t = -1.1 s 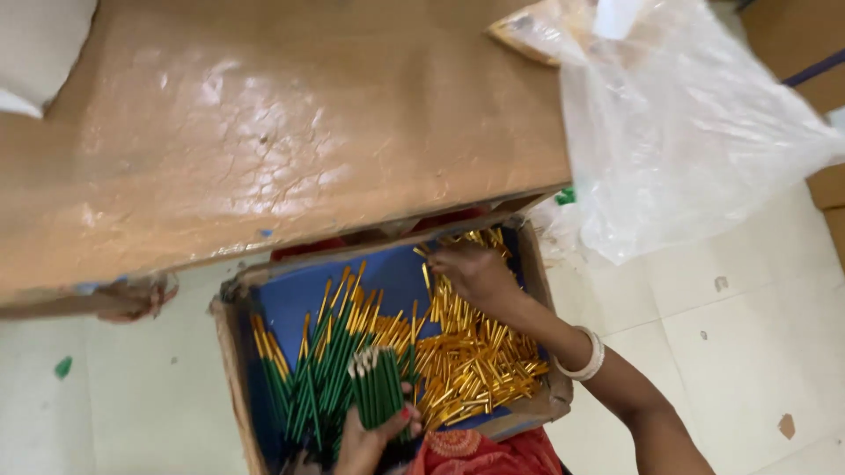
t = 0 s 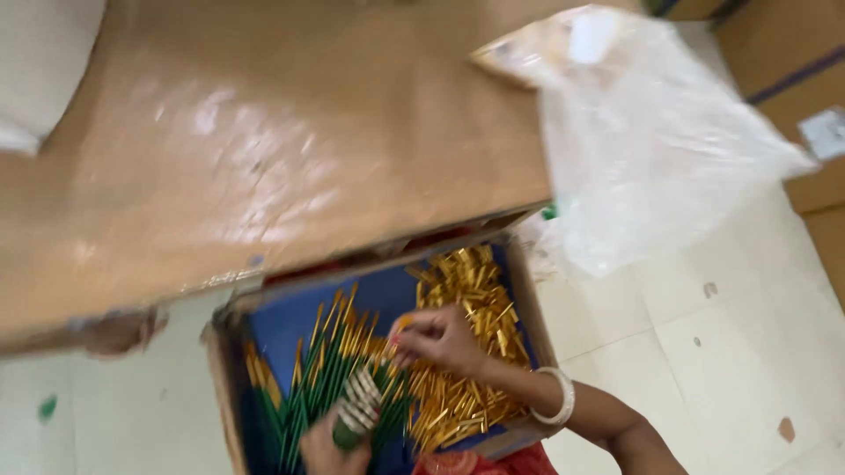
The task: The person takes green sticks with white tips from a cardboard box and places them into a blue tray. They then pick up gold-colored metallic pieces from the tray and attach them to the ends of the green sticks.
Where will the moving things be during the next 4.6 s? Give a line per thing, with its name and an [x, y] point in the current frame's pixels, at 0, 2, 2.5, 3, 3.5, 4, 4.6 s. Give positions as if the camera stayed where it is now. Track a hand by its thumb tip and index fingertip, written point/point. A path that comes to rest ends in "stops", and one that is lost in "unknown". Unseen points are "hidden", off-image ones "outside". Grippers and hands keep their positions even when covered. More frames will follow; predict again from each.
bundle of green sticks: [355, 413] hidden hidden [365, 392] [362, 398] [370, 401] [343, 400]
gold brush ferrule: hidden hidden hidden hidden [429, 321] [430, 336] [404, 336]
green stick: hidden hidden hidden hidden [416, 386] [421, 387] [432, 399]
right hand: [400, 334]/[394, 337] [407, 327]/[399, 331] [436, 306]/[439, 297] [435, 316]/[429, 304] [430, 324]/[426, 328] [427, 340]/[423, 350] [410, 336]/[408, 321]

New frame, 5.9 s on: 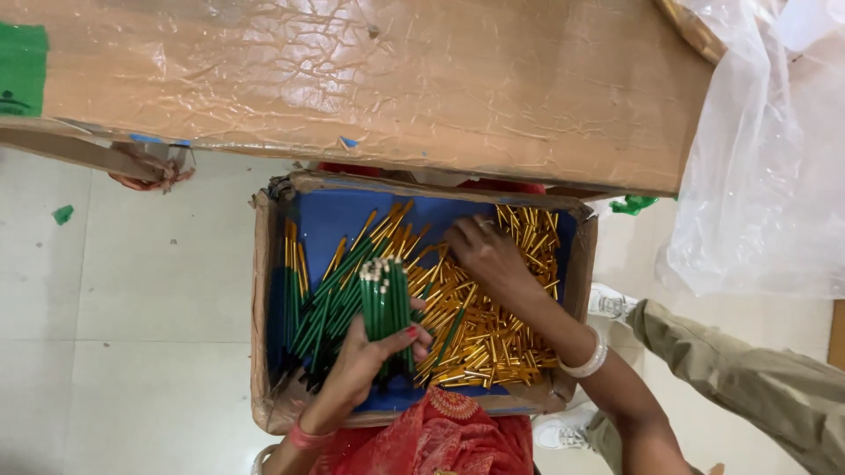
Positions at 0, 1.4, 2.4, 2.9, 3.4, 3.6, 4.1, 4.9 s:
bundle of green sticks: [385, 306] [374, 332] [379, 319] [389, 331] [389, 321] [396, 321] [419, 336] [400, 308]
gold brush ferrule: hidden hidden hidden hidden [481, 261] [469, 282] [466, 289] hidden
left hand: [413, 330]/[420, 306] [376, 334]/[359, 303] [409, 338]/[411, 325] [386, 336]/[379, 306] [417, 334]/[425, 327] [422, 340]/[427, 328] [416, 350]/[426, 338] [427, 328]/[434, 308]
right hand: [471, 252]/[452, 236] [484, 254]/[467, 238] [483, 273]/[476, 270] [482, 251]/[469, 235] [482, 263]/[478, 257] [472, 278]/[468, 272] [459, 290]/[456, 289] [472, 271]/[474, 263]

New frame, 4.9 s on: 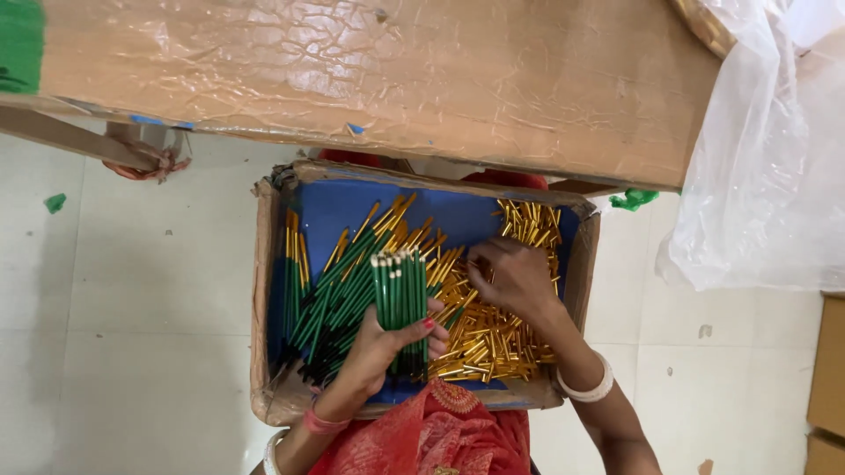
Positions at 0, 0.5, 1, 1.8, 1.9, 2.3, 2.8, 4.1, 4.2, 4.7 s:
bundle of green sticks: [401, 301] [395, 308] [396, 308] [379, 305] [375, 299] [380, 299] [385, 299] [397, 307] stops
gold brush ferrule: hidden hidden hidden hidden hidden [483, 257] [478, 276] hidden hidden hidden
left hand: [429, 320]/[435, 302] [427, 328]/[432, 313] [423, 331]/[433, 322] [380, 322]/[379, 278] [397, 311]/[401, 292] [409, 322]/[410, 315] [406, 324]/[416, 324] [426, 323]/[431, 312] [424, 322]/[430, 311] [422, 324]/[432, 322]

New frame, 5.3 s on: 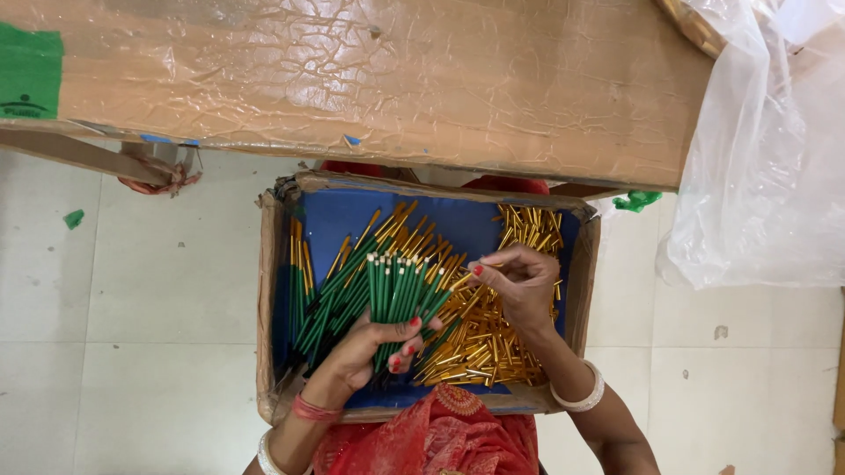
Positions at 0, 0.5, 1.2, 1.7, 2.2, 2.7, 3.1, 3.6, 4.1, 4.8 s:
bundle of green sticks: [396, 301] [396, 316] [384, 301] [395, 303] [366, 308] [388, 304] [386, 303] [387, 316] [384, 304] [383, 308]
left hand: [420, 323]/[436, 325] [388, 328]/[388, 285] [415, 320]/[417, 313] [419, 329]/[426, 324] [378, 314]/[374, 289] [416, 323]/[425, 306] [416, 326]/[425, 310] [417, 328]/[424, 305] [415, 329]/[426, 317] [417, 330]/[427, 314]
right hand: [480, 264]/[484, 262] [462, 272]/[460, 258] [481, 271]/[472, 269] [479, 290]/[469, 292] [457, 281]/[459, 262] [470, 279]/[470, 272] [484, 262]/[476, 265] [482, 266]/[475, 269] [491, 270]/[480, 273] [477, 277]/[469, 284]

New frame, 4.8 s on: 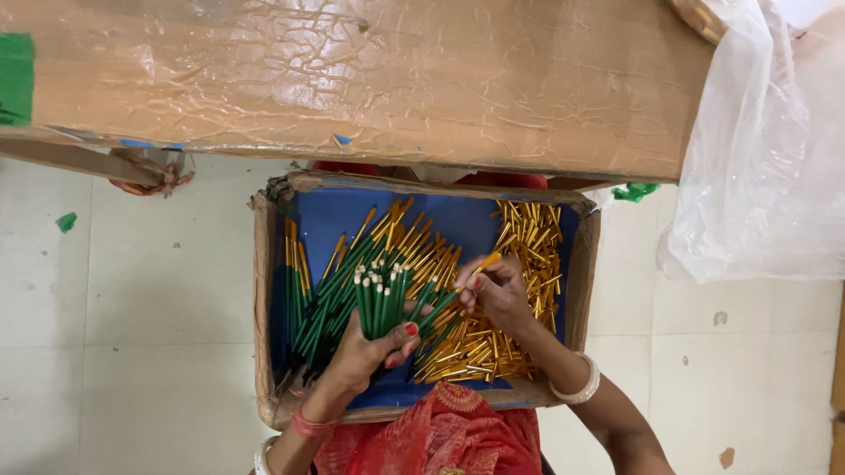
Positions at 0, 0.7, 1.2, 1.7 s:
left hand: [415, 328]/[425, 311] [389, 312]/[392, 282] [404, 310]/[414, 302] [407, 315]/[416, 308]
right hand: [475, 273]/[466, 280] [521, 250]/[496, 231] [510, 250]/[495, 229] [471, 254]/[462, 249]

